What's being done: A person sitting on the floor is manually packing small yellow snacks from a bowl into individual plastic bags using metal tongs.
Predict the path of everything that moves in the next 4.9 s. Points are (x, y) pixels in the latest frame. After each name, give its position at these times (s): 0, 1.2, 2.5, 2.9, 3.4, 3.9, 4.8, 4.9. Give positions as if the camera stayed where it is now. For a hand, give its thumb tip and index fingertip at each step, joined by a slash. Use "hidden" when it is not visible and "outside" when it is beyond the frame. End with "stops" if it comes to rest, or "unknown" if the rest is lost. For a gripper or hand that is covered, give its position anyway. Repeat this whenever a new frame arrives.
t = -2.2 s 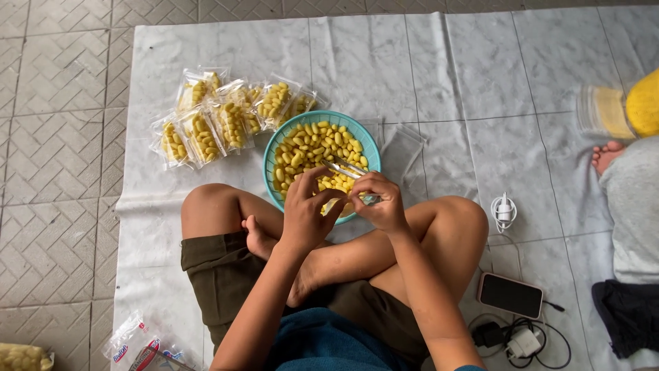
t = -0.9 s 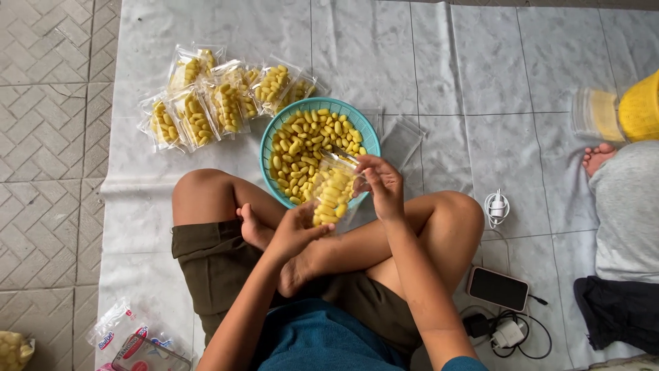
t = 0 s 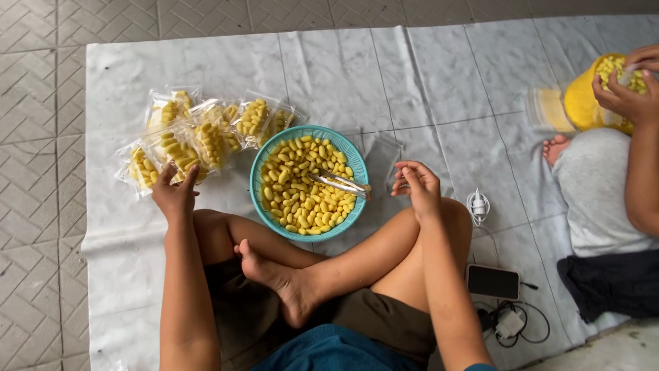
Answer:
empty clear plastic bag: (383, 161) (385, 159) (302, 199) (301, 197) (300, 197) (299, 196) (305, 197) (306, 198)
left hand: (195, 166)/(174, 164) (215, 192)/(209, 183) (306, 212)/(310, 213) (306, 214)/(309, 218) (305, 213)/(308, 216) (282, 205)/(292, 199) (286, 207)/(293, 203) (277, 208)/(295, 203)
right hand: (403, 169)/(397, 166) (384, 169)/(383, 178) (318, 204)/(316, 200) (316, 206)/(315, 198) (317, 204)/(320, 186) (322, 206)/(319, 204) (324, 202)/(322, 191) (327, 199)/(325, 185)

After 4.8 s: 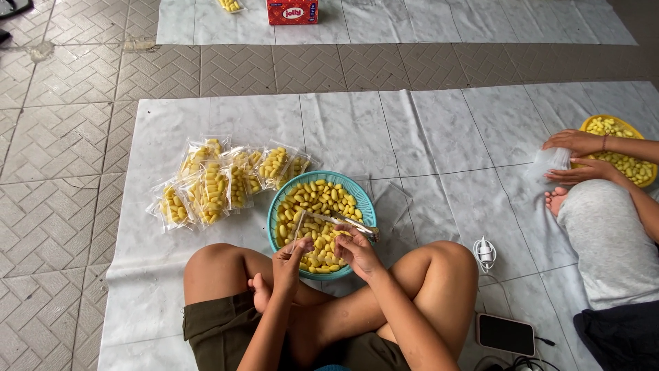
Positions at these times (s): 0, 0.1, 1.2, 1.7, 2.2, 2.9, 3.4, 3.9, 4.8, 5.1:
empty clear plastic bag: (320, 233) (322, 234) (322, 229) (324, 222) (321, 222) (319, 223) (331, 227) (326, 232) (298, 241) (308, 231)
left hand: (303, 240)/(310, 237) (295, 241)/(311, 237) (315, 247)/(315, 233) (327, 254)/(322, 240) (323, 250)/(323, 249) (324, 252)/(321, 259) (321, 257)/(316, 264) (322, 254)/(318, 264) (333, 269)/(326, 253) (329, 270)/(324, 259)
right hand: (337, 238)/(336, 228) (340, 236)/(339, 223) (331, 238)/(334, 219) (326, 251)/(325, 240) (328, 246)/(326, 246) (326, 249)/(326, 251) (336, 245)/(340, 253) (329, 247)/(331, 237) (324, 261)/(312, 247) (330, 255)/(314, 244)

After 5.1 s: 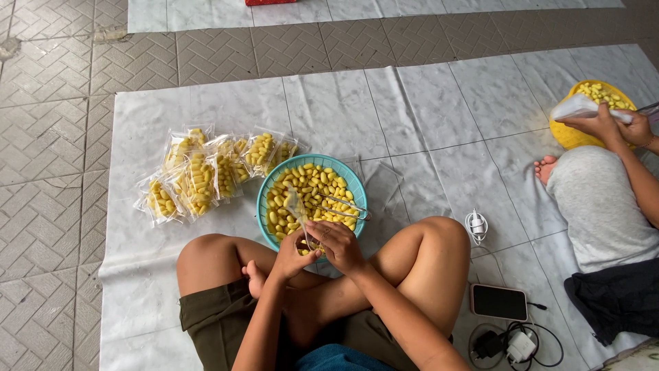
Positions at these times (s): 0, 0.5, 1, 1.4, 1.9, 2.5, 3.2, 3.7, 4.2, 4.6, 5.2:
empty clear plastic bag: (298, 214) (292, 232) (290, 231) (281, 224) (281, 224) (283, 227) (285, 226) (286, 229) (295, 232) (300, 231) (309, 225)
left hand: (322, 251)/(316, 241) (293, 233)/(295, 218) (288, 226)/(283, 219) (275, 223)/(271, 217) (280, 222)/(274, 214) (277, 226)/(276, 206) (280, 225)/(278, 204) (282, 227)/(286, 203) (268, 220)/(268, 209) (278, 223)/(275, 209) (290, 223)/(292, 221)
right hand: (321, 236)/(303, 227) (318, 235)/(302, 225) (323, 229)/(308, 219) (318, 241)/(313, 226) (316, 247)/(310, 219) (311, 249)/(301, 227) (309, 249)/(300, 223) (304, 254)/(298, 222) (307, 254)/(298, 229) (314, 248)/(310, 220) (340, 225)/(330, 211)

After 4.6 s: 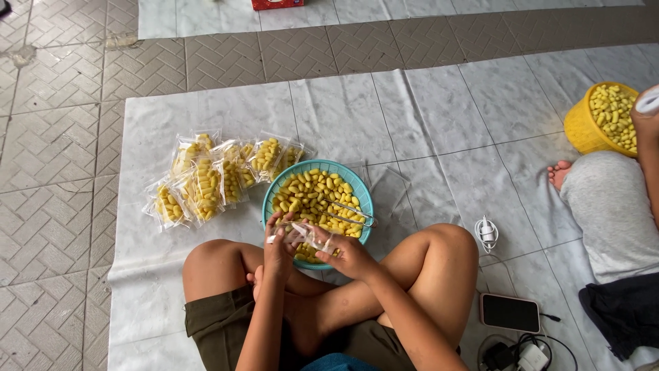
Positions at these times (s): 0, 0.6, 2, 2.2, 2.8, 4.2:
empty clear plastic bag: (304, 237) (313, 231) (300, 222) (301, 223) (301, 224) (316, 229)
left hand: (282, 229)/(278, 214) (294, 229)/(295, 226) (275, 222)/(272, 203) (268, 220)/(272, 205) (257, 228)/(270, 201) (288, 225)/(294, 220)
right hand: (318, 254)/(314, 226) (344, 231)/(334, 216) (313, 259)/(303, 231) (314, 258)/(304, 233) (315, 258)/(305, 233) (349, 223)/(340, 218)

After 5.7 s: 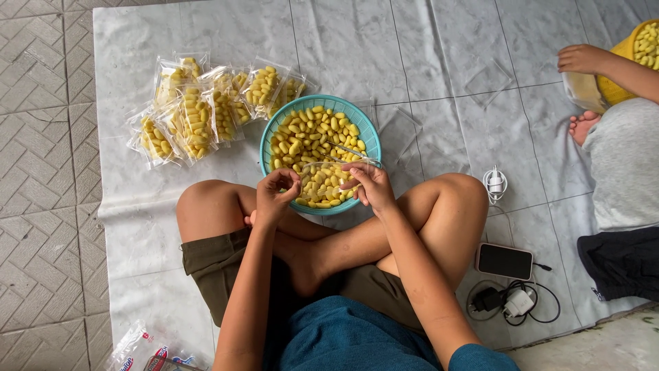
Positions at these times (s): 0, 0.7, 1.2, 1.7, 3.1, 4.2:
empty clear plastic bag: (322, 179) (324, 182) (320, 177) (305, 165) (297, 188) (319, 195)
metal tongs: (354, 156) (354, 156) (354, 156) (354, 156) (330, 206) (329, 202)
left hand: (304, 182)/(301, 177) (306, 179)/(307, 178) (303, 179)/(301, 177) (307, 192)/(311, 162) (322, 197)/(326, 171) (325, 195)/(333, 177)
right hand: (353, 170)/(343, 165) (353, 171)/(344, 169) (348, 170)/(336, 166) (316, 203)/(323, 159) (346, 230)/(356, 212) (345, 228)/(356, 208)

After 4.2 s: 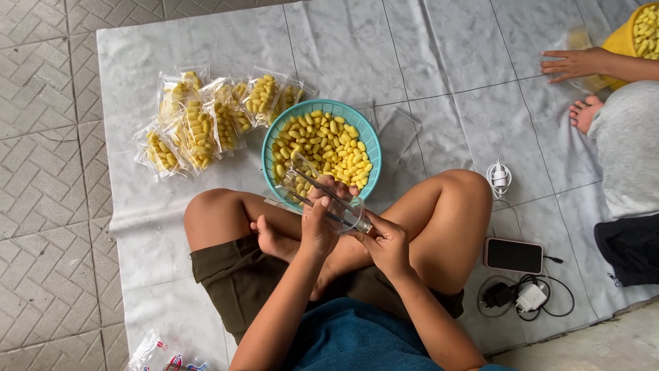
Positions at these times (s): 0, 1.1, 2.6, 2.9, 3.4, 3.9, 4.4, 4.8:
empty clear plastic bag: (321, 198) (280, 200) (295, 175) (297, 176) (304, 172) (300, 174) (303, 172) (305, 170)
metal tongs: (332, 204) (308, 210) (370, 138) (358, 137) (368, 155) (359, 147) (358, 165) (361, 133)
left hand: (327, 198)/(335, 179) (284, 208)/(281, 172) (263, 173)/(309, 166) (267, 174)/(311, 165) (275, 169)/(318, 162) stops
right hand: (349, 229)/(359, 208) (330, 233)/(337, 227) (377, 147)/(391, 160) (359, 147)/(375, 156) (388, 168)/(385, 178) (358, 157)/(373, 163) (377, 179)/(379, 182) (359, 140)/(373, 151)

